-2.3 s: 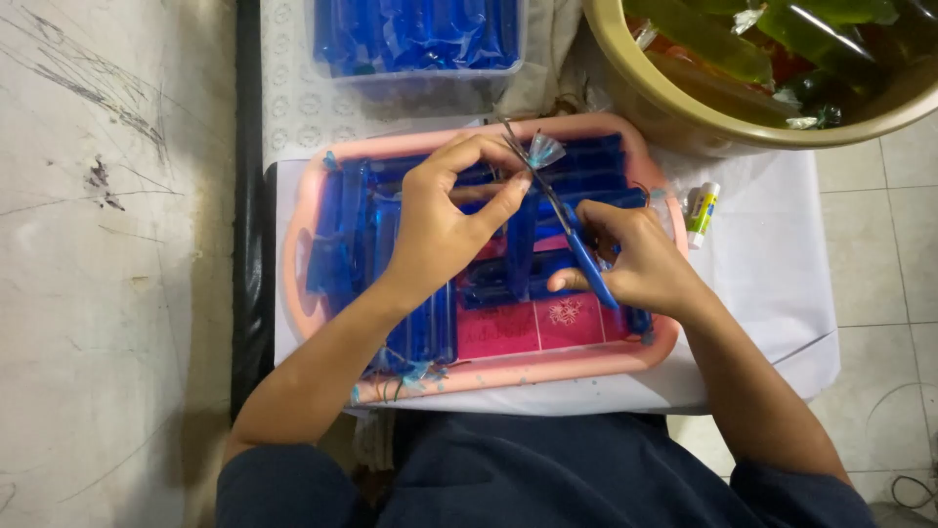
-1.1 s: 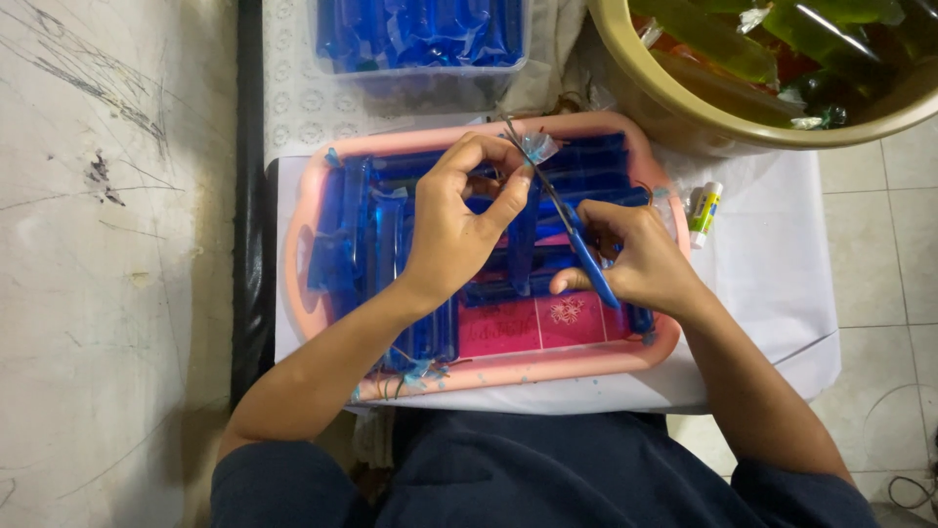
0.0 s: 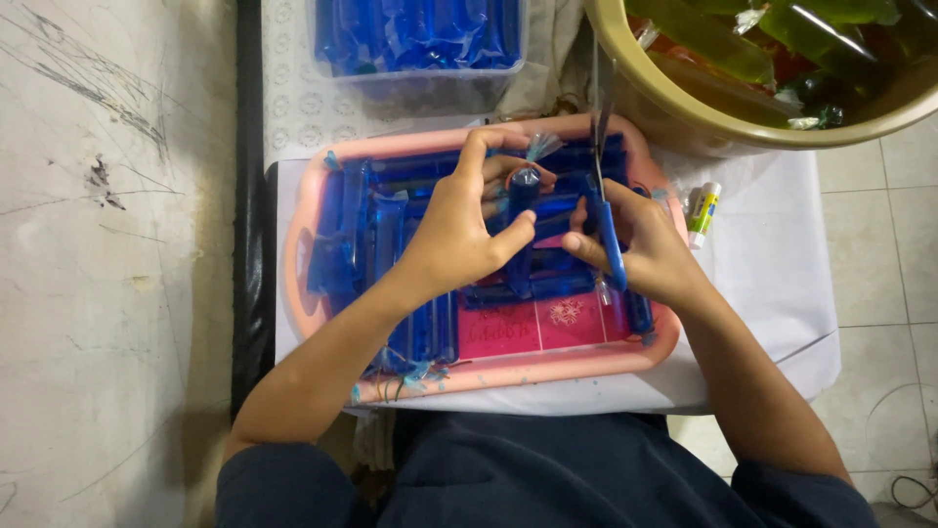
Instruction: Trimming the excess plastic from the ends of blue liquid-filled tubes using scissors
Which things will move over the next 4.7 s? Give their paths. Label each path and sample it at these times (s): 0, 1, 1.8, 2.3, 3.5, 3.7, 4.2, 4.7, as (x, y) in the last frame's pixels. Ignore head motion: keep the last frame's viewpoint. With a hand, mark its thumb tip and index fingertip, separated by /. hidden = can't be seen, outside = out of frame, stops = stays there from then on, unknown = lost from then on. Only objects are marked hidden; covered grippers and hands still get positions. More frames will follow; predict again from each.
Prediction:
blue-handled scissors: (601, 188) (582, 213) (582, 217) (576, 220) (581, 216) (581, 216) (599, 203) (613, 176)
blue liquid-filled tube: (520, 232) (536, 235) (518, 217) (513, 232) (521, 233) (521, 233) (532, 227) (547, 210)
left hand: (535, 217)/(525, 150) (550, 204)/(545, 165) (528, 175)/(512, 137) (538, 180)/(529, 147) (537, 184)/(531, 151) (536, 183)/(530, 152) (541, 184)/(531, 149) (557, 214)/(535, 146)
right hand: (564, 243)/(575, 219) (551, 268)/(558, 236) (569, 272)/(568, 262) (581, 286)/(565, 281) (568, 292)/(579, 256) (566, 292)/(582, 258) (555, 276)/(564, 241) (553, 274)/(565, 231)

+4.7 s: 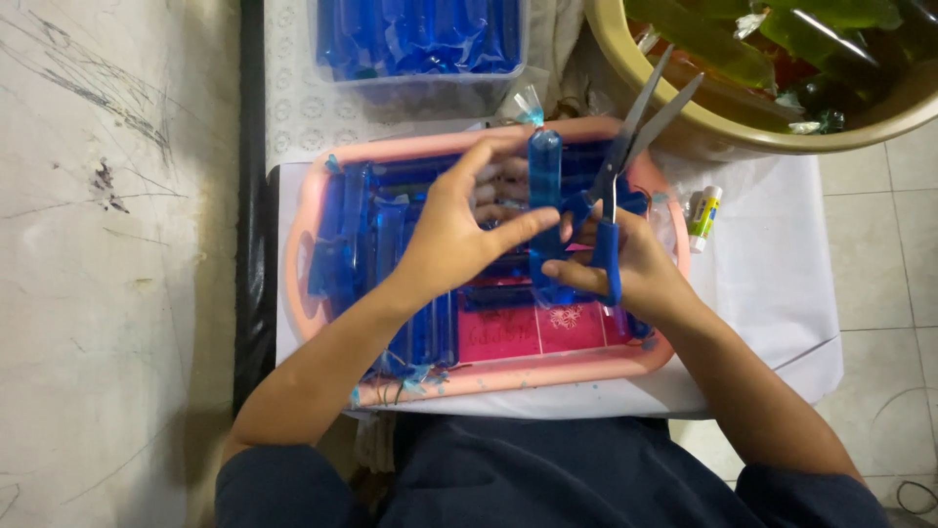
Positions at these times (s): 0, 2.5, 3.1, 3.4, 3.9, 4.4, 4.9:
blue-handled scissors: (613, 179) (812, 122) (846, 116) (842, 117) (838, 115) (838, 113) (816, 114)
bunch of blue liquid-filled tubes: (580, 176) (580, 176) (588, 190) (588, 203) (464, 194) (464, 205) (460, 197)
right hand: (552, 277)/(565, 234) (720, 200)/(706, 165) (747, 181)/(745, 147) (742, 178)/(741, 146) (741, 175)/(738, 149) (740, 174)/(739, 145) (718, 177)/(722, 148)

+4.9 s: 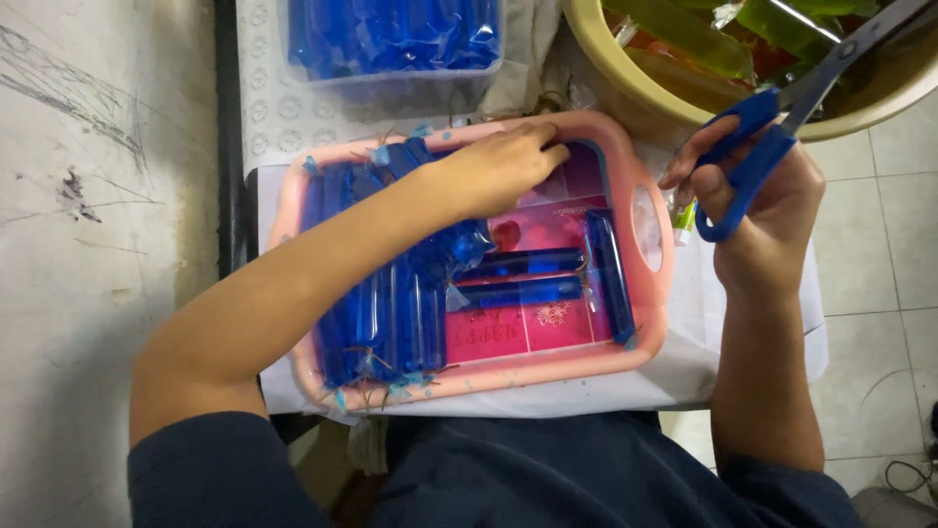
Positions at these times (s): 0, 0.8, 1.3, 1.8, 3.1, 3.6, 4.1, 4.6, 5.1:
blue-handled scissors: (791, 106) (775, 105) (784, 107) (788, 104) (772, 102) (769, 105) (662, 137) (587, 172) (584, 169)
blue liquid-filled tube: (610, 277) (610, 277) (610, 277) (610, 277) (530, 267) (563, 251) (513, 217) (488, 239) (504, 238)
left hand: (515, 185)/(563, 156) (525, 201)/(533, 205) (492, 211)/(497, 210) (587, 234)/(618, 227) (528, 243)/(539, 243) (527, 233)/(568, 219) (541, 200)/(554, 167) (517, 205)/(512, 179) (523, 205)/(522, 179)
right hand: (695, 172)/(700, 142) (680, 170)/(688, 143) (684, 163)/(699, 142) (686, 160)/(702, 140) (673, 162)/(691, 141) (670, 164)/(691, 143) (624, 228)/(611, 189) (566, 256)/(568, 217) (530, 251)/(547, 210)

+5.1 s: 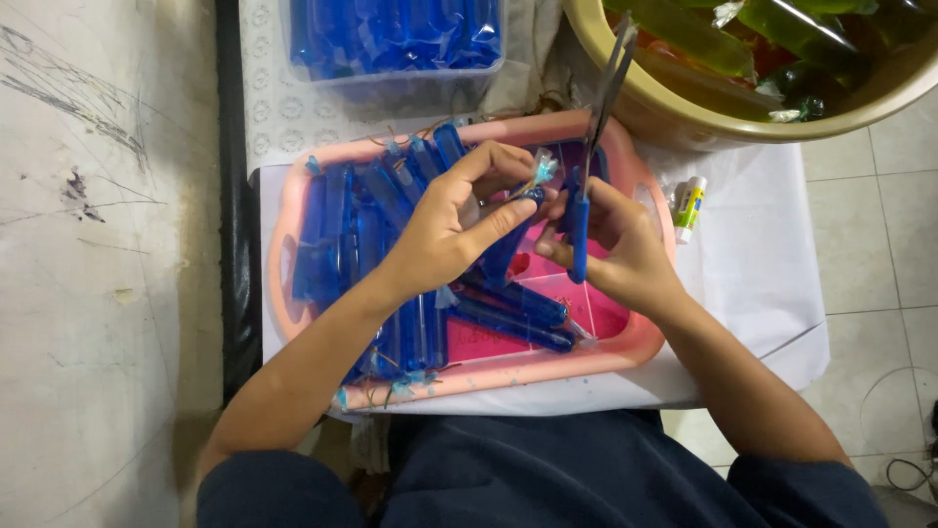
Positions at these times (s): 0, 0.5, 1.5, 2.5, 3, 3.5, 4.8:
blue-handled scissors: (586, 167) (573, 171) (587, 174) (555, 223) (556, 227) (548, 216) (568, 184)
left hand: (526, 203)/(525, 178) (514, 207)/(541, 188) (522, 189)/(518, 172) (506, 177)/(498, 172) (502, 173)/(495, 164) (511, 183)/(503, 170) (510, 199)/(526, 188)
right hand: (533, 249)/(549, 209) (515, 248)/(533, 205) (549, 242)/(560, 209) (550, 293)/(549, 251) (553, 304)/(558, 253) (552, 299)/(575, 251) (525, 263)/(552, 222)

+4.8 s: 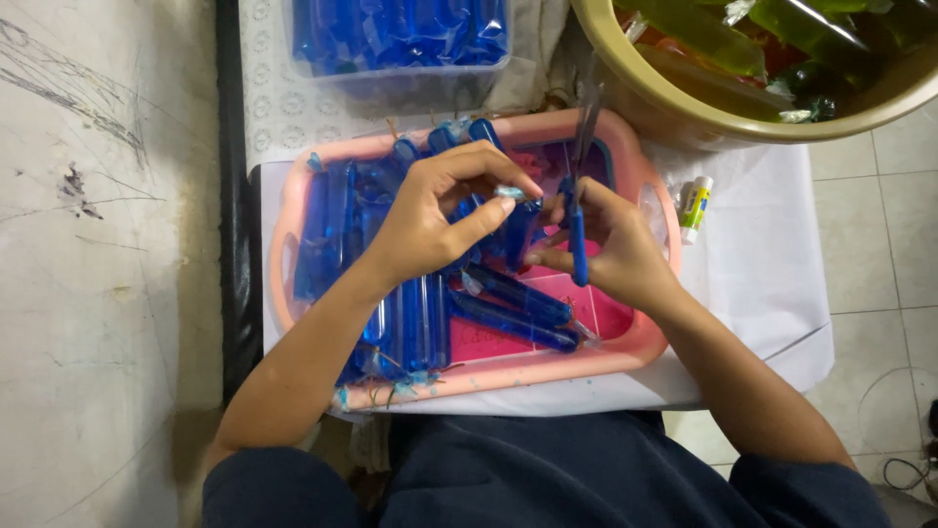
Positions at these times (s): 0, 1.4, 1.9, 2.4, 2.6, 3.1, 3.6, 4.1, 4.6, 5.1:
blue-handled scissors: (575, 183) (588, 197) (565, 233) (555, 229) (553, 227) (552, 220) (569, 220) (587, 205) (583, 163) (576, 183)
blue liquid-filled tube: (520, 232) (505, 231) (499, 222) (506, 228) (507, 228) (506, 227) (505, 228) (531, 240) (609, 240) (602, 203)
left hand: (517, 199)/(533, 188) (520, 199)/(514, 182) (507, 184)/(495, 167) (515, 194)/(500, 174) (516, 199)/(499, 176) (515, 204)/(499, 172) (518, 205)/(501, 180) (536, 220)/(519, 193) (522, 237)/(528, 206) (512, 235)/(528, 216)
right hand: (530, 264)/(558, 222) (562, 274)/(561, 219) (559, 326)/(564, 258) (550, 320)/(567, 250) (549, 316)/(574, 254) (549, 309)/(584, 253) (555, 307)/(582, 248) (524, 269)/(550, 228) (595, 224)/(609, 203) (611, 238)/(619, 200)

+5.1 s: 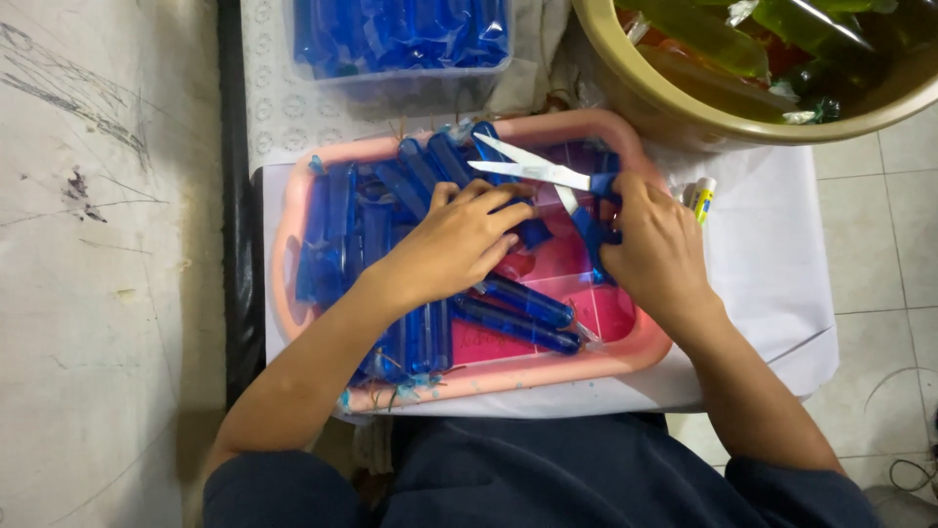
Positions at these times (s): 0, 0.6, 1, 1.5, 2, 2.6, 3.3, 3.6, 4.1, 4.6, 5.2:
blue-handled scissors: (577, 185) (563, 199) (577, 165) (584, 165) (598, 168) (607, 166) (584, 194) (574, 199) stops
blue liquid-filled tube: (511, 185) (509, 186) (512, 193) (502, 194) (526, 191) (505, 166) (500, 190) (505, 192) (523, 200) (524, 204) (520, 209)
left hand: (514, 238)/(530, 219) (516, 236)/(527, 219) (525, 241)/(528, 216) (509, 243)/(500, 233) (533, 236)/(520, 225) (512, 173)/(497, 157) (526, 186)/(501, 138) (527, 191)/(500, 145) (536, 204)/(518, 157) (537, 209)/(522, 165) (537, 209)/(523, 170)
right hand: (613, 240)/(621, 202) (612, 253)/(607, 197) (576, 237)/(599, 188) (558, 232)/(587, 191) (541, 235)/(573, 209) (555, 235)/(577, 202) (535, 275)/(570, 200) (531, 283)/(568, 209) (530, 282)/(573, 209) (533, 278)/(582, 219) (534, 278)/(579, 222)

